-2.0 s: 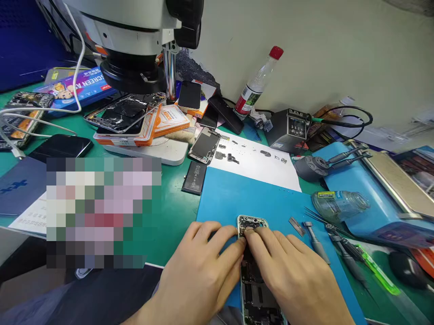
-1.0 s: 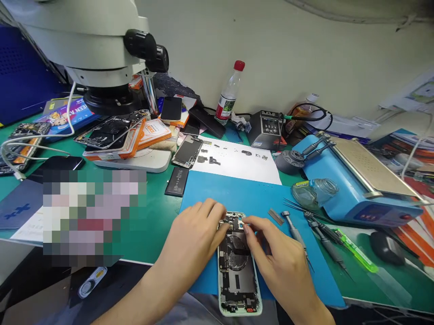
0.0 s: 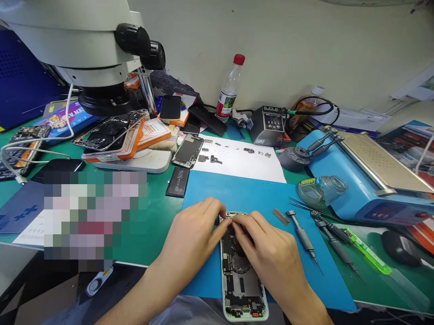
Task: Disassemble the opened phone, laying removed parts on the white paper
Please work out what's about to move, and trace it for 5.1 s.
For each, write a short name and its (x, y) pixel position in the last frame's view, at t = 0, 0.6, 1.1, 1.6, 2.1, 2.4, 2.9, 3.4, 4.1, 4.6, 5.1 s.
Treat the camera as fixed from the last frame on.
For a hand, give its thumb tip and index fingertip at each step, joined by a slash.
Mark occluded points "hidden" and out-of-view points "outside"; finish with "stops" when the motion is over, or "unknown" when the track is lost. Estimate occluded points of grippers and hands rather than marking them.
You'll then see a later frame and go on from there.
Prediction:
small black flex-cable module: hidden hidden hidden hidden hidden (227, 218) (224, 217) (227, 215) (225, 217) (231, 164) (212, 166)
left hand: (224, 217)/(223, 220) (224, 215)/(223, 219) (226, 216)/(226, 220) (225, 217)/(225, 220) (226, 214)/(226, 218) (219, 210)/(222, 212) (218, 208)/(220, 212) (218, 209)/(220, 213) (214, 207)/(217, 211) (213, 206)/(216, 214) (214, 207)/(217, 217)
right hand: (237, 223)/(233, 223) (242, 220)/(238, 222) (242, 217)/(240, 220) (242, 219)/(239, 217) (234, 223)/(232, 218) (235, 223)/(233, 218) (242, 223)/(230, 224) (237, 217)/(235, 214) (241, 220)/(236, 219) (239, 165)/(238, 168) (216, 164)/(218, 166)

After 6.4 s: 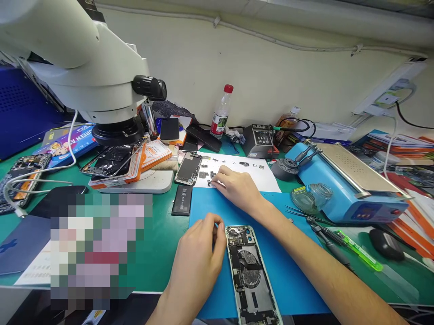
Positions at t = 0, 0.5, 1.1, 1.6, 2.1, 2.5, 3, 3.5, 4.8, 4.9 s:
opened mint-green phone chassis: (250, 276) (250, 276) (250, 276) (250, 276) (233, 263) (238, 259) (245, 248) stops
grey precision screwdriver: (311, 249) (311, 249) (311, 249) (311, 249) (324, 244) (326, 246) (326, 248) (324, 252) (303, 240) (300, 239)
left hand: (219, 224)/(223, 231) (219, 223)/(217, 250) (210, 236)/(198, 276) outside/(230, 284) (206, 289)/(220, 258) (236, 277)/(237, 236) (222, 261)/(251, 231) (224, 262)/(243, 256) (221, 266)/(262, 255) (223, 266)/(262, 255)
right hand: (214, 181)/(217, 184) (248, 190)/(246, 192) (284, 241)/(278, 259) (319, 243)/(306, 234) (318, 243)/(312, 234) (337, 243)/(319, 237) (331, 244)/(333, 222) (312, 250)/(341, 233) (292, 245)/(319, 224) (285, 241)/(311, 220)

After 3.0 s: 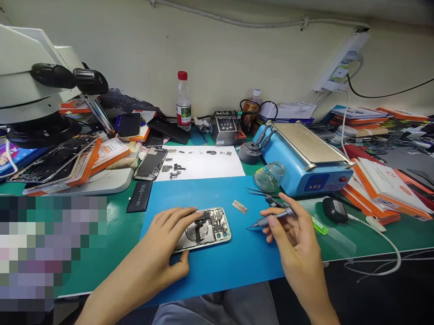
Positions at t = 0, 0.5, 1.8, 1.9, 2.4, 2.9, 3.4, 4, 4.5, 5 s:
grey precision screwdriver: (271, 218) (267, 221) (242, 212) (240, 212) (232, 212) (226, 220) (228, 215) (231, 216) (236, 221) (258, 215)
left hand: (176, 246)/(203, 214) (178, 246)/(197, 238) (177, 251)/(215, 233) (179, 251)/(215, 234) (178, 249)/(215, 232) (179, 247)/(212, 224) (191, 242)/(191, 199) (177, 223)/(183, 225) (209, 234)/(209, 241) (189, 224)/(190, 223)
right hand: (272, 214)/(279, 194) (257, 222)/(279, 202) (235, 220)/(248, 196) (230, 217)/(242, 193) (226, 217)/(234, 196) (223, 226)/(224, 205) (237, 223)/(234, 197) (236, 222)/(238, 195) (235, 229)/(244, 203) (252, 211)/(249, 194)

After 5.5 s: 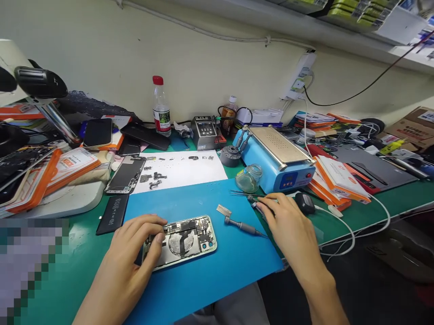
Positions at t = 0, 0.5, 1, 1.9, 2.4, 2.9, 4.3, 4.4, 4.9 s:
dark grey precision screwdriver: (261, 204) (263, 195) (212, 214) (203, 222) (201, 223) (200, 223) (218, 219) (217, 222) (219, 215)
left hand: (160, 235)/(163, 237) (185, 262)/(186, 266) (187, 261)/(187, 267) (187, 262)/(186, 267) (187, 260)/(186, 264) (186, 260)/(185, 266) (190, 244)/(191, 250) (192, 241)/(194, 247) (176, 232)/(180, 241)
right hand: (261, 202)/(258, 201) (254, 200)/(270, 182) (206, 224)/(212, 197) (198, 226)/(196, 206) (205, 227)/(196, 203) (205, 228)/(198, 202) (216, 225)/(224, 198) (213, 230)/(221, 202) (213, 223)/(220, 198)

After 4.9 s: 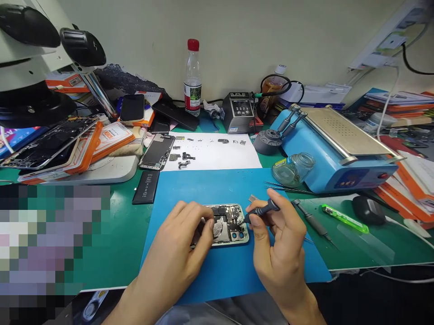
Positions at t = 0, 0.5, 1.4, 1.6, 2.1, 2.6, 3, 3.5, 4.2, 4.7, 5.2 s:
dark grey precision screwdriver: (262, 210) (260, 209) (252, 217) (258, 215) (254, 215) (256, 212) (261, 222) (273, 227) (261, 230) stops
left hand: (209, 219)/(213, 229) (206, 220)/(212, 231) (211, 220)/(213, 229) (211, 219)/(213, 228) (210, 219)/(213, 227) (213, 221)/(213, 227) (223, 231)/(227, 234) (211, 221)/(216, 229) (211, 218)/(214, 226) stops
right hand: (250, 217)/(271, 191) (251, 216)/(268, 188) (241, 216)/(253, 198) (248, 218)/(259, 196) (249, 222)/(259, 195) (245, 217)/(263, 191) (251, 225)/(270, 200) (251, 221)/(248, 208) (239, 224)/(238, 226) stops

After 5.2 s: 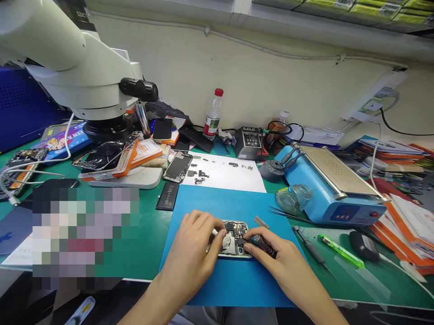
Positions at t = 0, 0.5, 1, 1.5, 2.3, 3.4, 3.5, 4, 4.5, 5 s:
dark grey precision screwdriver: (263, 245) (274, 238) (258, 207) (247, 183) (238, 162) (237, 163) (240, 162) (238, 165) (320, 217) (349, 247)
small black L-shaped bracket: (242, 240) (248, 233) (237, 208) (232, 188) (228, 169) stops
left hand: (220, 230)/(223, 237) (218, 227)/(222, 235) (218, 226)/(221, 231) (220, 227)/(223, 231) (220, 226)/(223, 232) (220, 225)/(223, 231) (221, 226)/(222, 231) (221, 224)/(222, 229) (222, 180)/(217, 183) (231, 169)/(230, 162)
right hand: (245, 240)/(244, 243) (252, 232)/(253, 235) (239, 202)/(242, 213) unknown

